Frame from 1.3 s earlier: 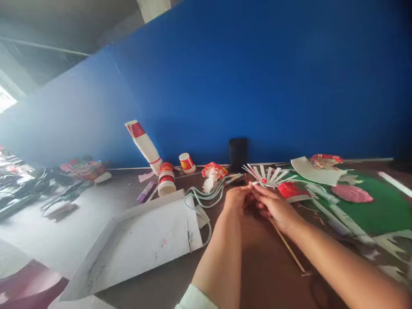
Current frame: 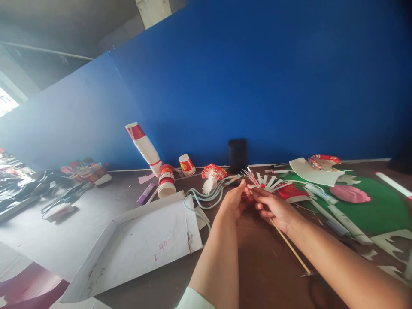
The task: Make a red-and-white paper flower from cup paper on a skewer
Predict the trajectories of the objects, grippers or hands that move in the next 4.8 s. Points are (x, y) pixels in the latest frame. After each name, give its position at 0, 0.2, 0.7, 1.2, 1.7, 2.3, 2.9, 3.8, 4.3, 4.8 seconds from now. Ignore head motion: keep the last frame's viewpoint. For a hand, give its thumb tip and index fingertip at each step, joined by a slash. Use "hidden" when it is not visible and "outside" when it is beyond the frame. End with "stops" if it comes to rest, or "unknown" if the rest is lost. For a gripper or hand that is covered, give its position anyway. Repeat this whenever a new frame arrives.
fringed red-and-white paper cup: (264, 184) (265, 183) (265, 183) (267, 179) (265, 176) (263, 182) (265, 178) (264, 172) stops
left hand: (246, 180)/(249, 188) (252, 188)/(252, 189) (252, 190)/(253, 189) (253, 189)/(253, 189) (253, 187)/(251, 189) stops

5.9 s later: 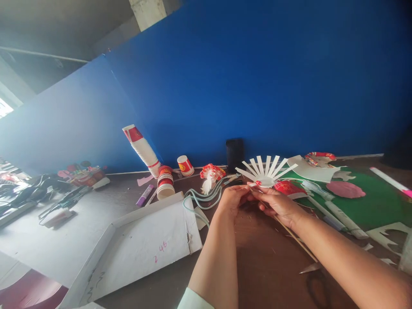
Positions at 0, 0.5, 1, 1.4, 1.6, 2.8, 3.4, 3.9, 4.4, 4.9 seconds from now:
fringed red-and-white paper cup: (265, 175) (263, 171) (258, 170) (260, 172) (256, 174) (252, 177) (254, 177) stops

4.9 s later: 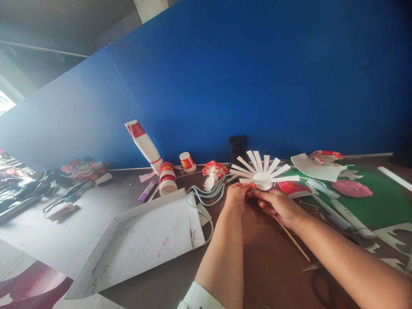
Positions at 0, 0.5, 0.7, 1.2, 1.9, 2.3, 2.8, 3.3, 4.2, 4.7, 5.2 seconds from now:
fringed red-and-white paper cup: (261, 174) (263, 174) (263, 172) (262, 174) (256, 172) (260, 173) (258, 174) (265, 174) (275, 172) (274, 174) (274, 176)
wooden skewer: (281, 224) (286, 220) (293, 218) (280, 197) (273, 195) (285, 218) (287, 220) (286, 219) hidden hidden hidden
left hand: (258, 181)/(252, 185) (251, 181)/(254, 185) (241, 175)/(247, 183) (241, 172)/(245, 183) (248, 188)/(246, 184) (253, 189)/(250, 186) (252, 189)/(255, 182) (252, 186)/(253, 183) (256, 189)/(255, 189) unknown
right hand: (253, 191)/(250, 191) (257, 191)/(257, 190) (261, 191)/(258, 189) (261, 195)/(259, 193) (266, 193)/(268, 194) (255, 192)/(253, 191) (260, 194)/(254, 183) (259, 194)/(253, 185) (229, 156)/(251, 148) (230, 156)/(248, 149) (230, 156)/(247, 152)

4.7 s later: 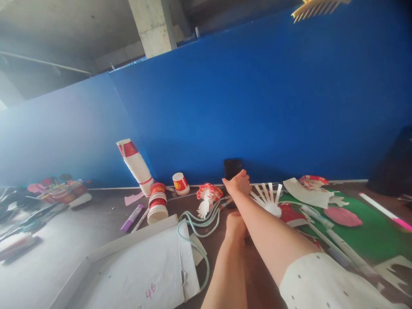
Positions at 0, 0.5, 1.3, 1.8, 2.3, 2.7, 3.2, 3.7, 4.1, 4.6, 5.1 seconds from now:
fringed red-and-white paper cup: (270, 201) (270, 203) (276, 199) (266, 211) (267, 211) (266, 212) (268, 195) stops
right hand: (224, 178)/(242, 172) (225, 178)/(241, 174) (241, 181)/(245, 171) (244, 192)/(238, 195) (246, 182)/(240, 184) (245, 191)/(241, 194) (237, 193)/(234, 197) (238, 193)/(235, 196) (238, 193)/(235, 196) (239, 194)/(234, 196) (244, 194)/(239, 197)

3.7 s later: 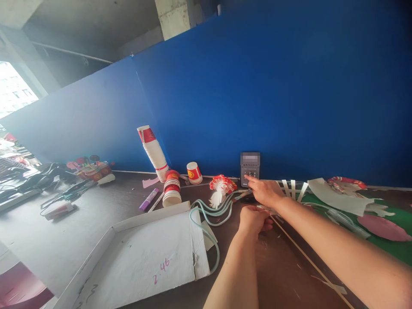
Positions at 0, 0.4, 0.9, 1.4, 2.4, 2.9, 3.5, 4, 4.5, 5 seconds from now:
fringed red-and-white paper cup: (290, 192) (291, 192) (290, 193) (290, 193) (291, 193) (292, 192) (293, 192) (293, 193) (294, 192) (284, 201)
wooden skewer: (306, 257) (307, 257) (307, 257) (310, 260) (309, 260) (310, 261) stops
right hand: (254, 187)/(250, 190) (254, 187)/(250, 190) (255, 188)/(249, 190) (260, 190)/(254, 191) (258, 189)/(253, 191) (263, 190)/(258, 191) (264, 190)/(261, 192) (264, 190)/(259, 191) (265, 189)/(259, 191) (281, 216)/(277, 213)

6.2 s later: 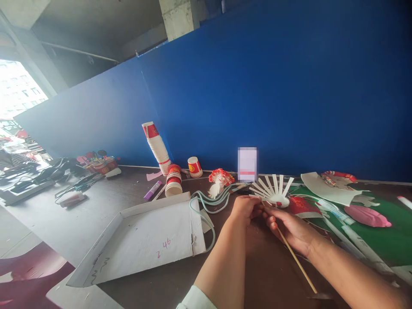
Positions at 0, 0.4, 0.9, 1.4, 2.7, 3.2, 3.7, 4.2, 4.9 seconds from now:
fringed red-and-white paper cup: (276, 195) (277, 194) (286, 191) (284, 191) (280, 194) (283, 196) (288, 195) (290, 194) (293, 195)
right hand: (263, 208)/(265, 205) (266, 210)/(266, 199) (272, 210)/(270, 198) (270, 209)/(266, 199) stops

